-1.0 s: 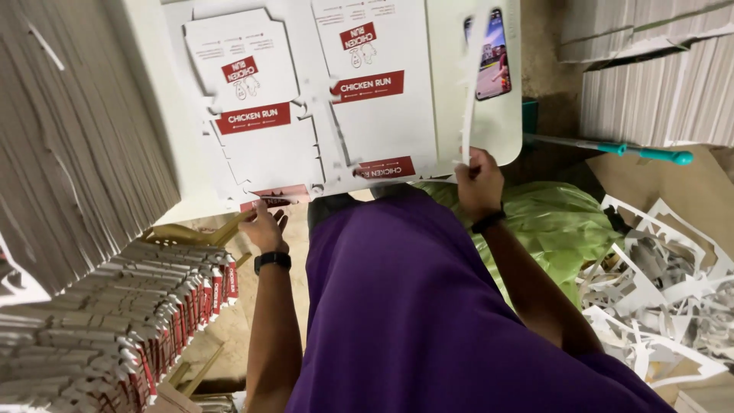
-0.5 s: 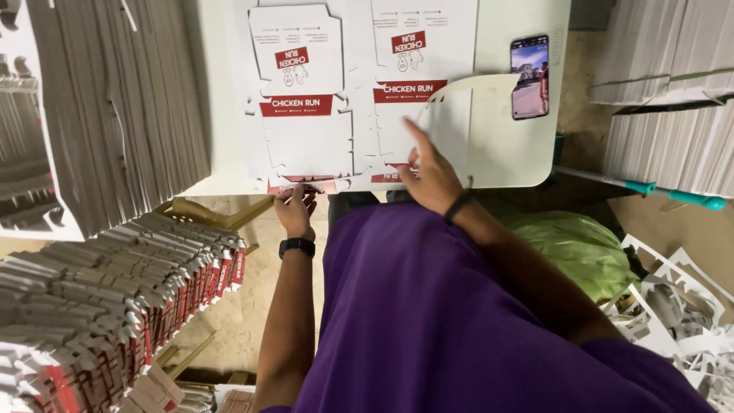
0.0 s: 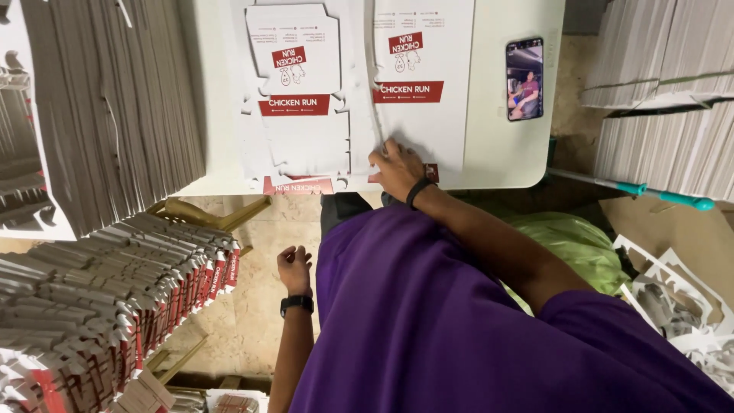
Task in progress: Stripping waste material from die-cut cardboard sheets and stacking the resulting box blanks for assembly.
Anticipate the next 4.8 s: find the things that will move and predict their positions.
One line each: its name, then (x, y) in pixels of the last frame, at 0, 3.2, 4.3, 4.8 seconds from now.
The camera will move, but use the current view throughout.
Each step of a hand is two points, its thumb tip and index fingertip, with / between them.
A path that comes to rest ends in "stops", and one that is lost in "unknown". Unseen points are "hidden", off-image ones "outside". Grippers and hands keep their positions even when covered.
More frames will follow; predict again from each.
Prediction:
bunch of Chicken Run box blanks: (296, 99) (293, 91) outside outside
left hand: (302, 246)/(294, 246) (289, 148)/(291, 167) outside/(33, 405) (248, 339)/(257, 334)
right hand: (374, 174)/(375, 161) (705, 185)/(699, 178) unknown

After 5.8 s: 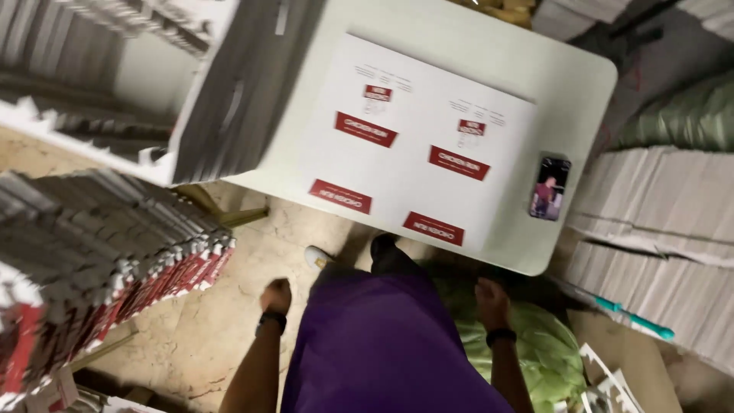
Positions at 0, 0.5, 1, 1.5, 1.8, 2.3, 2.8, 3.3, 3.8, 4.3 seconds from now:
batch of die-cut Chicken Run sheets: (415, 142) (411, 146) (404, 144) (406, 144) (410, 138) (402, 166) (381, 163) (375, 181) stops
left hand: (286, 279)/(286, 285) (307, 186)/(287, 169) (304, 182)/(283, 175) (319, 163)/(304, 164) (332, 154)/(321, 152) (311, 189)/(302, 199) (399, 239)/(390, 241) (394, 237)/(385, 243) (389, 242)/(379, 251) (393, 240)/(384, 247)
right hand: (476, 286)/(480, 279) (466, 237)/(487, 233) (463, 241)/(484, 238) (460, 241)/(482, 238) (478, 240)/(482, 241) (480, 234)/(479, 240) (456, 251)/(460, 254) (398, 253)/(398, 191) (408, 241)/(394, 192) (400, 244)/(393, 192)

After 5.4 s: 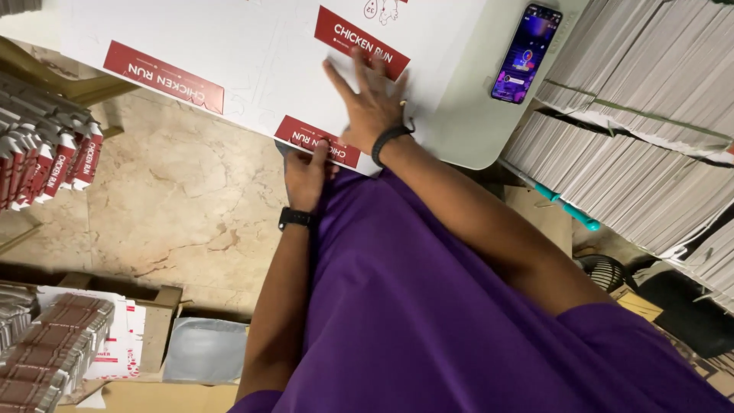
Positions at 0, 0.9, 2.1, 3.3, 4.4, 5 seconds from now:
batch of die-cut Chicken Run sheets: (270, 46) (275, 31) outside outside outside outside
left hand: (325, 140)/(329, 159) (332, 155)/(327, 160) (431, 35)/outside (427, 27)/outside outside (422, 37)/outside
right hand: (344, 140)/(327, 63) (378, 138)/(343, 62) (455, 11)/(453, 22) outside outside (453, 3)/(445, 8)

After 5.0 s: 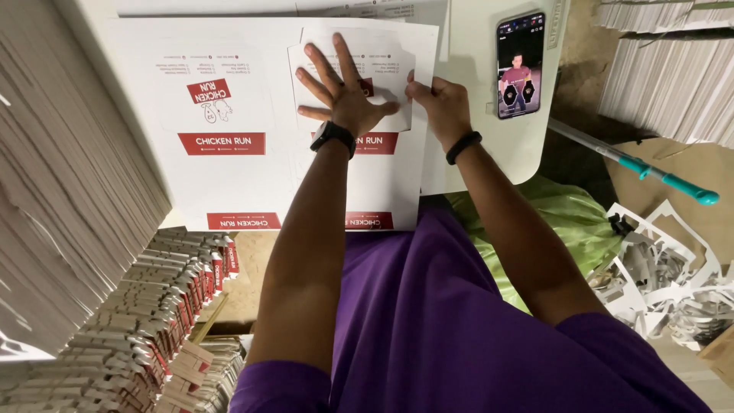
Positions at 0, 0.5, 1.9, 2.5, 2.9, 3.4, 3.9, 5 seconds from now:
batch of die-cut Chicken Run sheets: (287, 132) (282, 133) (280, 140) (277, 136) (278, 138) (270, 135) (281, 132) (262, 131)
left hand: (403, 109)/(331, 41) (405, 157)/(374, 74) (401, 163)/(377, 72) (403, 190)/(384, 107) (410, 187)/(385, 108) (385, 173)/(377, 108) (303, 63)/(289, 8) (253, 133)/(247, 144)
right hand: (408, 88)/(405, 91) (389, 119)/(404, 119) (419, 96)/(401, 108) (402, 147)/(408, 126) (415, 153)/(410, 159) (413, 139)/(411, 143) (411, 138)/(413, 139) (299, 134)/(308, 141)

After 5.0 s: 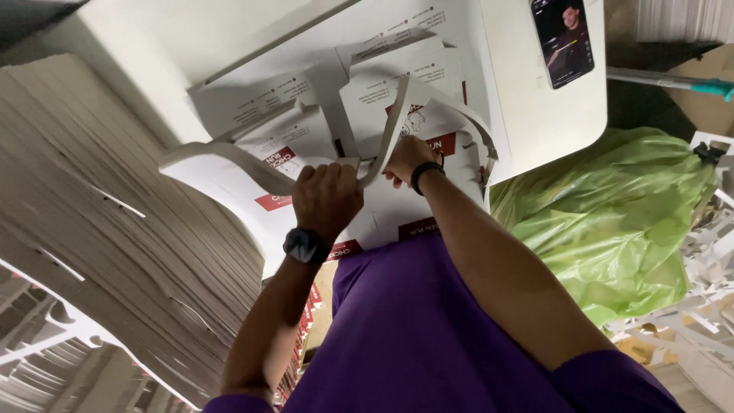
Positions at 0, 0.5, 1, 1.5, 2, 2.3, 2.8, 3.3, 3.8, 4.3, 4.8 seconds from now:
batch of die-cut Chicken Run sheets: (350, 174) (351, 184) (354, 172) (359, 183) (336, 192) (348, 174) (346, 165) (363, 174) (378, 178) (387, 180) (379, 179)
left hand: (346, 179)/(345, 190) (346, 214)/(339, 230) (334, 187)/(330, 209) (353, 223)/(343, 235) (335, 205)/(336, 208) (333, 135)/(319, 125) (364, 245)/(362, 253) (370, 240)/(375, 236) (395, 234)/(395, 230) (414, 241)/(417, 247) (429, 219)/(421, 222)
right hand: (379, 166)/(389, 170) (408, 182)/(414, 178) (376, 168)/(381, 178) (380, 200)/(403, 205) (396, 182)/(399, 204) (373, 201)/(401, 207) (377, 200)/(400, 209) (409, 218)/(429, 227) (414, 236)/(435, 230) (412, 233)/(429, 225) (416, 239)/(441, 232)

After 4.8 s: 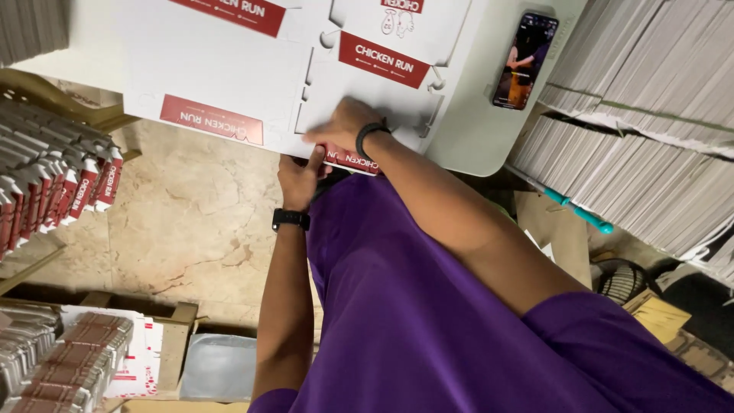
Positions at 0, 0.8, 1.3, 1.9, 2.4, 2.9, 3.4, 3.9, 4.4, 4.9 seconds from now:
batch of die-cut Chicken Run sheets: (304, 52) (309, 54) (312, 45) (307, 39) (303, 30) (305, 30) (310, 30) (325, 30) (312, 31) (310, 32)
left hand: (322, 144)/(309, 148) (326, 163)/(324, 159) (317, 162)/(307, 167) (275, 133)/(282, 152) (285, 150)/(284, 154) (307, 124)/(295, 140) (388, 175)/(416, 90) (381, 158)/(422, 91) (382, 153)/(421, 92) (369, 144)/(415, 93)
right hand: (302, 139)/(330, 154) (302, 148)/(331, 152) (299, 137)/(332, 147) (308, 141)/(336, 139) (321, 138)/(331, 144) (411, 165)/(409, 185) (405, 165)/(375, 178) (405, 167)/(378, 192) (383, 160)/(380, 178) (383, 163)/(377, 181)

